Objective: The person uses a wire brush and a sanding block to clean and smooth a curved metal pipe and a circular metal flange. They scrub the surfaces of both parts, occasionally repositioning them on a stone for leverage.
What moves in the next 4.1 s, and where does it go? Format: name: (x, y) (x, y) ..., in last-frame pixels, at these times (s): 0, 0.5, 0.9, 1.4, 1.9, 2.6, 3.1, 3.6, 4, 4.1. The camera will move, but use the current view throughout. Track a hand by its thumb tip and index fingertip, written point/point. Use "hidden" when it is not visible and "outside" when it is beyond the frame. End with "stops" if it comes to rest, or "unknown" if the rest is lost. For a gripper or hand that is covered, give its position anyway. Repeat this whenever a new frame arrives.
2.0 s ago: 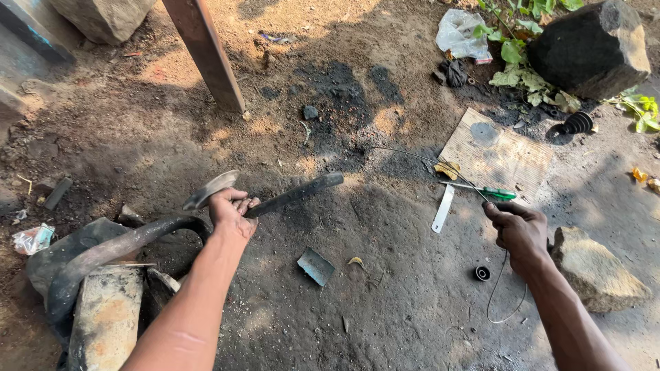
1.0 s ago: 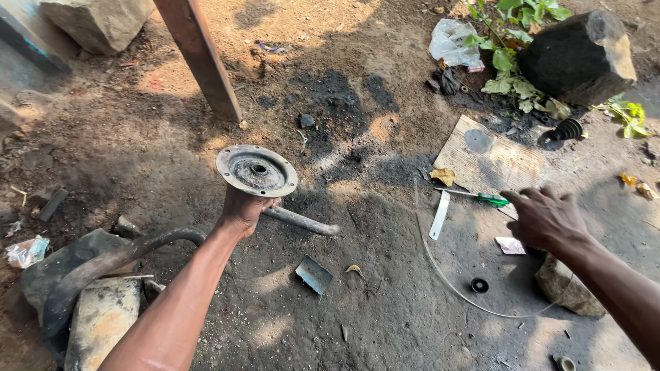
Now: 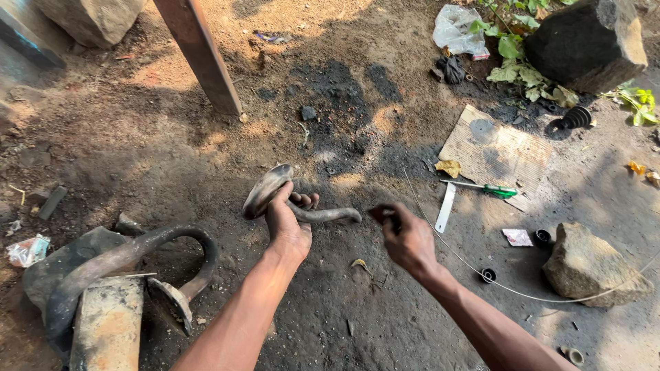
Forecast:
bent metal pipe with round flange: (305, 215) (315, 213) (316, 210) (307, 194) (279, 173) (315, 218) (305, 208) (316, 176) (325, 197) (327, 198)
blue-green sandpaper piece: (382, 214) (345, 209) (334, 192) (320, 186) (330, 184) (404, 194) (339, 201) (362, 189) (384, 177) (385, 178)
left hand: (289, 184)/(291, 196) (300, 183)/(300, 195) (297, 186)/(291, 198) (301, 176)/(295, 192) (305, 175)/(296, 192) (291, 192)/(278, 205) (280, 191)/(296, 199) (217, 165)/(236, 176) (271, 177)/(300, 181) (273, 181)/(302, 186)
right hand: (388, 218)/(381, 205) (355, 223)/(341, 202) (359, 218)/(336, 191) (344, 206)/(325, 189) (358, 211)/(333, 193) (420, 185)/(410, 178) (340, 227)/(337, 195) (350, 188)/(356, 176) (361, 194)/(354, 174) (365, 192)/(357, 174)

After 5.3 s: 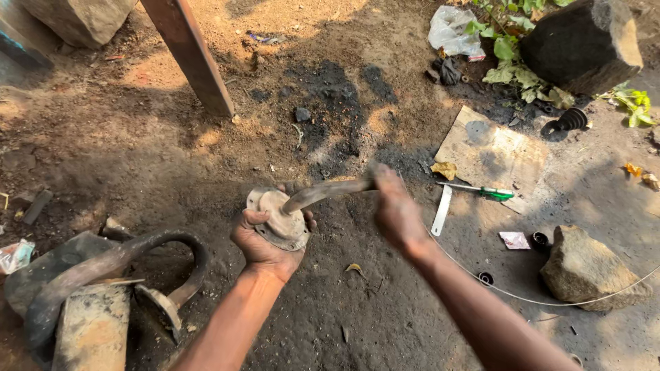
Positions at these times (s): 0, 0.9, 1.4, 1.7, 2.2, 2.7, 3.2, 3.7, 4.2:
bent metal pipe with round flange: (318, 193) (322, 198) (318, 206) (317, 205) (298, 206) (310, 187) (317, 178) (322, 187) (316, 223)
blue-green sandpaper piece: (373, 173) (380, 180) (342, 190) (341, 189) (313, 196) (345, 180) (351, 169) (376, 173) (361, 216)
left hand: (263, 215)/(281, 188) (269, 214)/(288, 179) (275, 218)/(295, 173) (280, 216)/(298, 167) (308, 206)/(305, 203) (259, 196)/(277, 176) (267, 202)/(299, 199) (265, 214)/(298, 214) (257, 234)/(292, 277)
right hand: (392, 190)/(369, 160) (389, 199)/(369, 180) (376, 209)/(352, 183) (383, 210)/(358, 187) (357, 225)/(323, 198) (365, 212)/(342, 179) (367, 197)/(346, 169) (381, 201)/(370, 170) (359, 239)/(363, 210)

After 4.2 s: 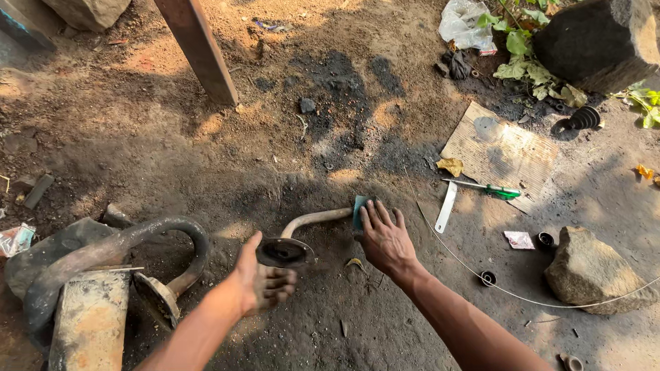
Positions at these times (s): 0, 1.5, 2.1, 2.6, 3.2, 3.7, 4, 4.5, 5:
bent metal pipe with round flange: (315, 217) (319, 212) (338, 205) (343, 206) (328, 211) (316, 220) (318, 227) (342, 208) (328, 224)
blue-green sandpaper piece: (361, 211) (362, 198) (308, 213) (310, 209) (309, 215) (339, 209) (339, 212) (327, 216) (344, 204)
left hand: (255, 228)/(290, 272) (292, 246)/(281, 241) (306, 250)/(282, 208) (295, 249)/(288, 200) (310, 251)/(291, 194) (313, 235)/(298, 228) (295, 217)/(287, 222) (315, 217)/(278, 196) (318, 220)/(290, 201)
right hand: (358, 234)/(363, 205) (395, 216)/(362, 191) (342, 228)/(315, 212) (344, 223)/(317, 205) (339, 227)/(305, 216) (376, 219)/(353, 194) (367, 222)/(340, 203) (339, 236)/(316, 224) (375, 218)/(345, 197)

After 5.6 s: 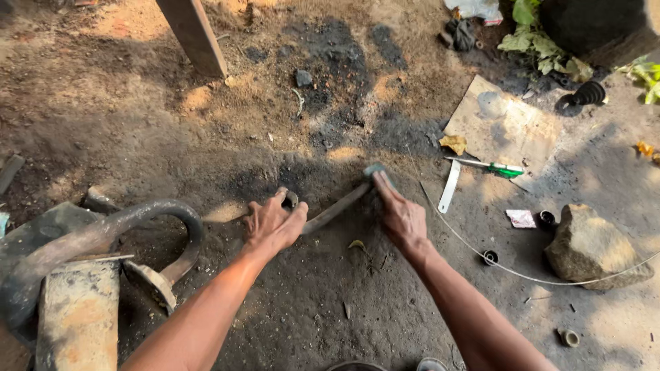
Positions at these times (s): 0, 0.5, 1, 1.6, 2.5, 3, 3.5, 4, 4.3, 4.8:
bent metal pipe with round flange: (328, 215) (321, 230) (323, 230) (319, 209) (358, 177) (317, 169) (282, 132) (276, 122) (304, 122) (274, 116)
blue-green sandpaper piece: (375, 172) (365, 179) (358, 181) (339, 193) (325, 180) (360, 150) (281, 204) (270, 197) (273, 192) (279, 204)
left hand: (304, 208)/(283, 190) (294, 204)/(280, 213) (296, 202)/(278, 215) (299, 216)/(277, 183) (328, 183)/(289, 160) (257, 165)/(292, 199) (232, 169)/(286, 172) (226, 169)/(290, 169) (243, 163)/(274, 161) (229, 164)/(266, 164)
right hand: (397, 201)/(379, 174) (388, 205)/(365, 183) (384, 193)/(359, 182) (374, 208)/(340, 195) (359, 207)/(323, 180) (377, 174)/(365, 150) (300, 240)/(266, 218) (298, 230)/(264, 198) (284, 196)/(275, 175) (285, 230)/(261, 211)

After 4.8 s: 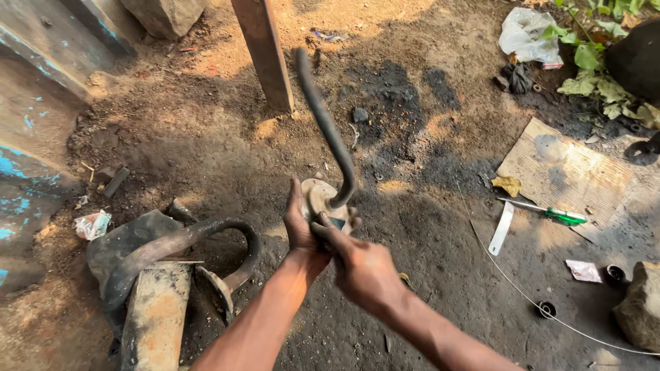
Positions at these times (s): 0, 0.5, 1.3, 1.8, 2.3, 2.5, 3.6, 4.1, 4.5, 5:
bent metal pipe with round flange: (335, 144) (313, 144) (303, 151) (295, 151) (295, 150) (292, 150) (328, 151) (334, 157) (345, 162) (342, 154)
blue-green sandpaper piece: (332, 222) (323, 217) (344, 185) (342, 210) (353, 199) (361, 205) (374, 222) (380, 227) (398, 195) (386, 205)
left hand: (293, 182)/(324, 185) (287, 179)/(338, 180) (291, 183)/(339, 184) (283, 189)/(329, 181) (289, 189)/(324, 181) (287, 190)/(322, 179) (312, 178)/(356, 180) (329, 191)/(362, 188) (332, 197)/(364, 194) (327, 192)/(362, 188)
right hand: (336, 245)/(316, 226) (361, 244)/(320, 237) (357, 218)/(340, 194) (356, 233)/(343, 210) (364, 207)/(363, 193) (371, 210)/(373, 195) (389, 243)/(373, 233) (410, 222)/(382, 234) (410, 211)/(382, 221) (404, 213)/(384, 220)

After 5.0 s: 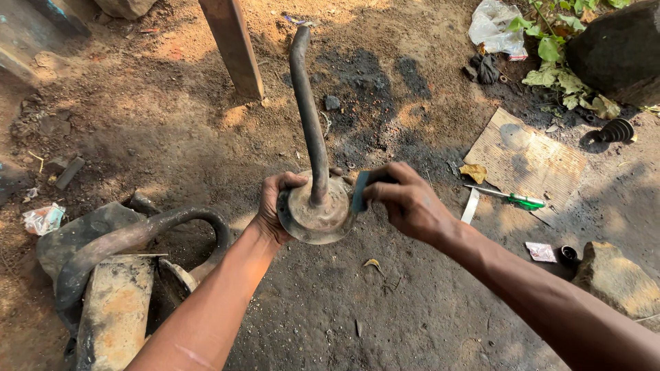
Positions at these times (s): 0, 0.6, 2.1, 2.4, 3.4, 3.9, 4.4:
bent metal pipe with round flange: (315, 139) (321, 139) (290, 121) (283, 123) (283, 177) (296, 178) (296, 179)
blue-green sandpaper piece: (360, 192) (353, 218) (352, 187) (349, 197) (386, 175) (384, 186) (385, 182)
left hand: (299, 178)/(336, 175) (301, 175)/(338, 174) (324, 176)/(297, 133) (320, 174)/(286, 139) (324, 180)/(322, 166) (338, 179)/(335, 167) (337, 183)/(333, 169)
right hand: (377, 200)/(357, 207) (378, 207)/(354, 225) (374, 187)/(355, 190) (376, 196)/(354, 198) (376, 210)/(372, 182) (385, 201)/(367, 200) (401, 194)/(372, 195)

